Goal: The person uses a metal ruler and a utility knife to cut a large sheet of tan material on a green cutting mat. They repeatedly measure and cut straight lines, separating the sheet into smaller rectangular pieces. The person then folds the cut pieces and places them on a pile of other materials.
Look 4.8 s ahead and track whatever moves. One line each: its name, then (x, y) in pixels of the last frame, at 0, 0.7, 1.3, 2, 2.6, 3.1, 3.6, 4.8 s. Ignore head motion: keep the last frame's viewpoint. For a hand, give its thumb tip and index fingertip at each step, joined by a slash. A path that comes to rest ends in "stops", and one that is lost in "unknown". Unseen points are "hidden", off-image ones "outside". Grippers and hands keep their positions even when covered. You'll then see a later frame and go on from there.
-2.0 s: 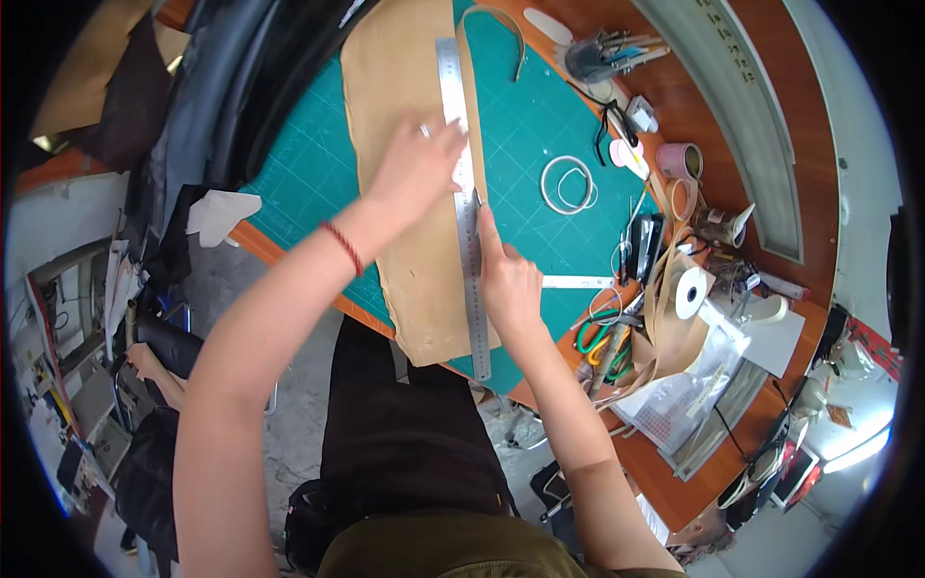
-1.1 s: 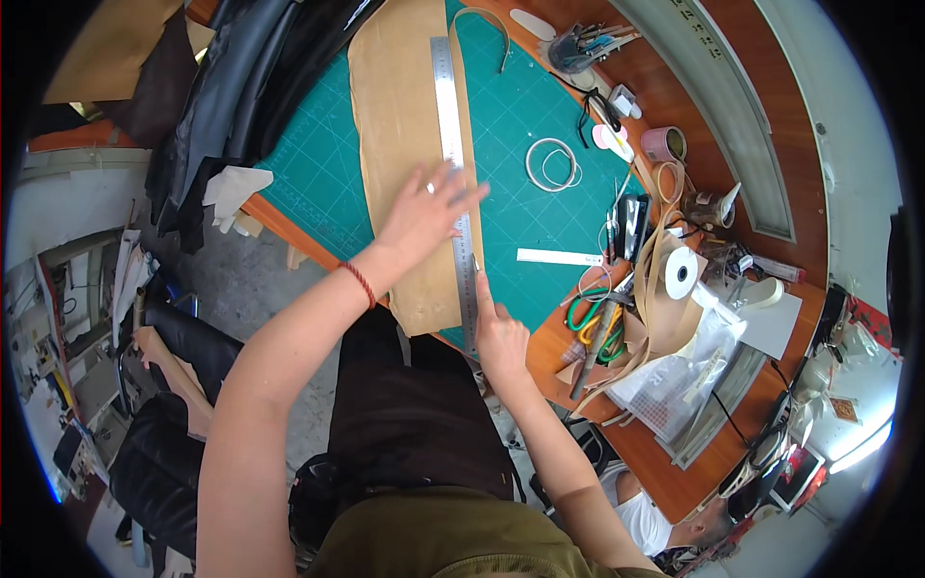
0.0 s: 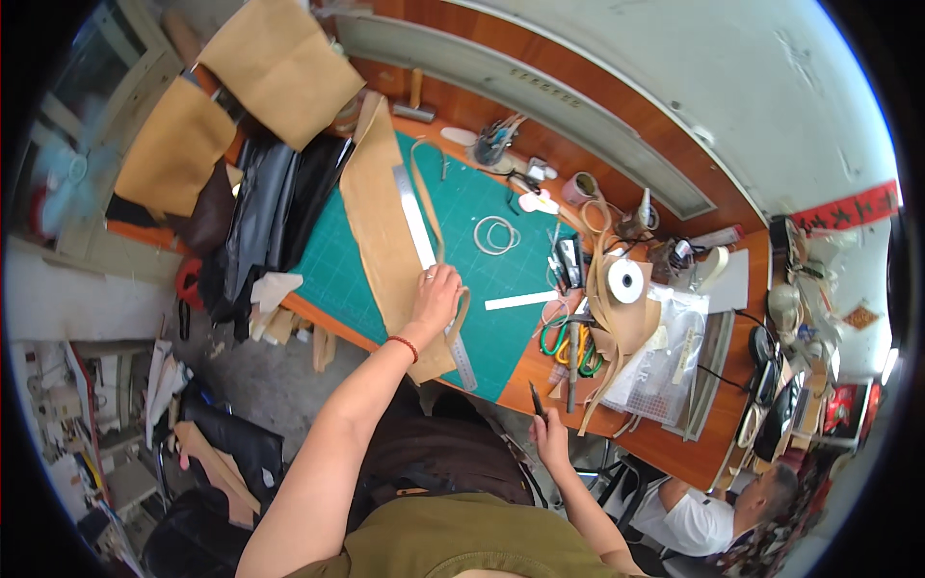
long metal ruler: (432, 275) (432, 275) (432, 275) (441, 265) (505, 261) (514, 252) stops
black utility knife: (538, 403) (611, 455) (501, 387) (491, 339) (541, 344) (468, 324) (251, 372) (387, 166)
long pale tan leather sheet: (387, 238) (387, 238) (391, 249) (394, 252) (394, 252) (394, 255) (210, 363) (161, 121)
narrow tan leather strip: (441, 253) (519, 389) hidden hidden hidden hidden hidden hidden
left hand: (463, 295)/(460, 288) (475, 322)/(472, 321) (432, 352)/(421, 314) (333, 494)/(326, 495) (291, 467)/(290, 460) (295, 502)/(294, 495) (225, 397)/(246, 388) (92, 92)/(96, 78)
right hand: (535, 418)/(537, 416) (600, 448)/(596, 447) (494, 396)/(503, 396) (475, 351)/(480, 350) (522, 353)/(528, 350) (449, 337)/(468, 329) (225, 386)/(233, 367) (362, 192)/(369, 192)

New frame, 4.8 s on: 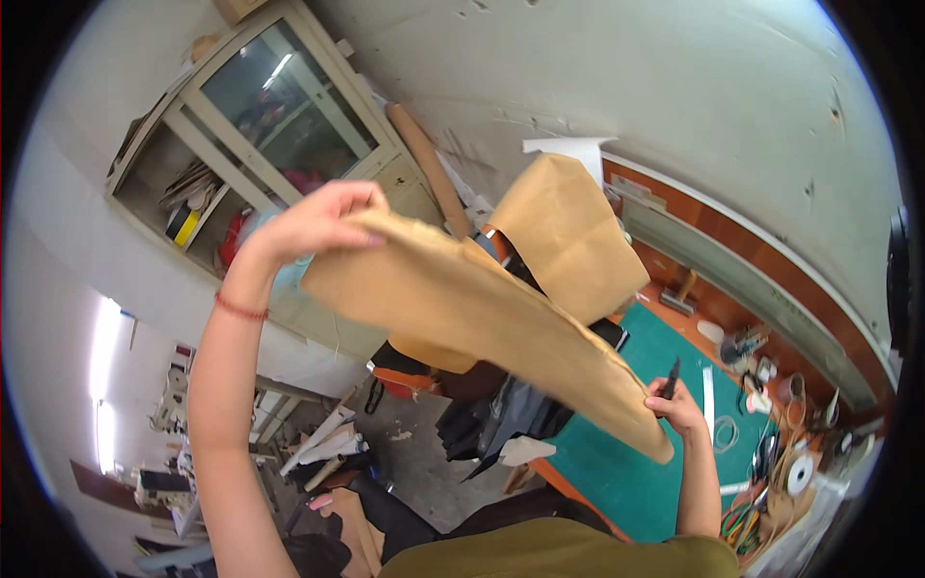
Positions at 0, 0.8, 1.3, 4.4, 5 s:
black utility knife: (671, 383) (628, 323) (565, 313) hidden hidden
long pale tan leather sheet: (491, 321) (583, 240) (581, 248) stops
ochre leather sheet with brown back: (434, 354) (434, 354) (434, 315) outside outside
left hand: (385, 246)/(386, 226) (479, 328)/(494, 263) (425, 350)/(446, 318) (176, 474)/(136, 409) (628, 497)/(633, 490)
right hand: (646, 403)/(650, 401) (618, 311)/(622, 317) (554, 334)/(555, 321) unknown

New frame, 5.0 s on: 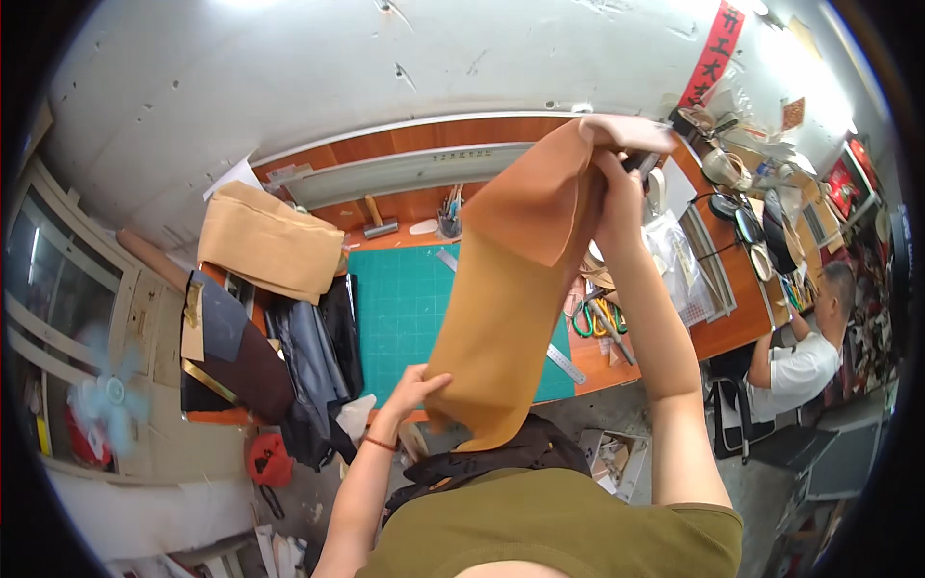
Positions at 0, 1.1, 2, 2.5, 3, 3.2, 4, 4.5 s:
black utility knife: (636, 162) (504, 337) (453, 318) (458, 361) (534, 362) (533, 371) (587, 364) (566, 351)
ochre leather sheet with brown back: (513, 282) (449, 354) (456, 349) (459, 346) (452, 352) (448, 360) (475, 360) (466, 353)
left hand: (449, 376)/(453, 370) (477, 431)/(469, 430) (462, 394)/(432, 364) (459, 396)/(444, 393) (454, 393)/(457, 383) (429, 373)/(434, 362) (407, 351)/(405, 343) (384, 326)/(365, 310)
right hand: (596, 147)/(591, 146) (496, 349)/(508, 345) (445, 329)/(453, 325) (448, 367)/(455, 369) (519, 372)/(527, 376) (528, 362)/(514, 374) (577, 381)/(576, 381) (560, 357)/(567, 350)

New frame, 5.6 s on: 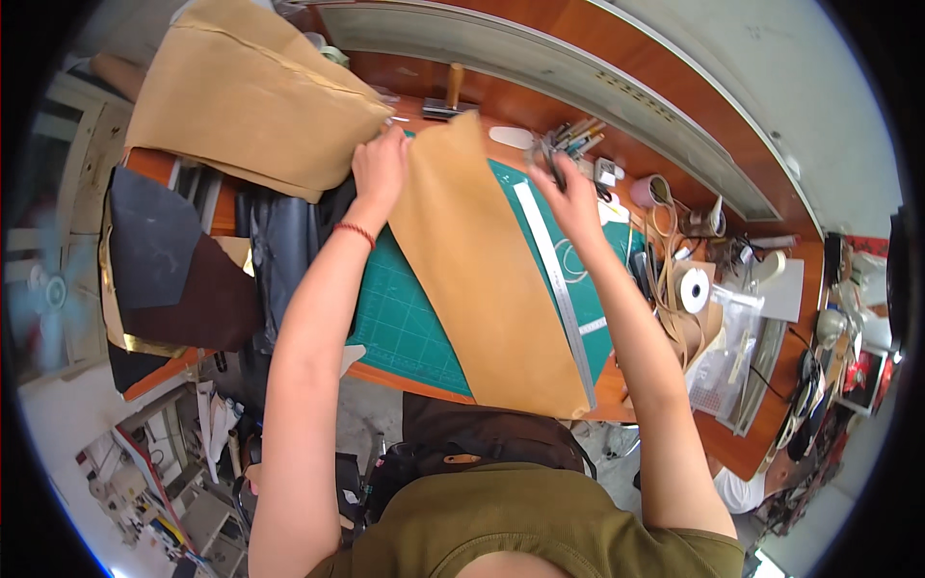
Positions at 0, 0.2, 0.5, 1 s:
black utility knife: (556, 172) (559, 342) (547, 403) (587, 374)
ochre leather sheet with brown back: (484, 275) (484, 275) (479, 277) (466, 285)
left hand: (409, 138)/(400, 143) (420, 121)/(413, 118) (437, 136)/(427, 107) unknown
right hand: (530, 171)/(546, 168) (553, 344)/(553, 339) (551, 403)/(547, 387) (577, 380)/(589, 365)

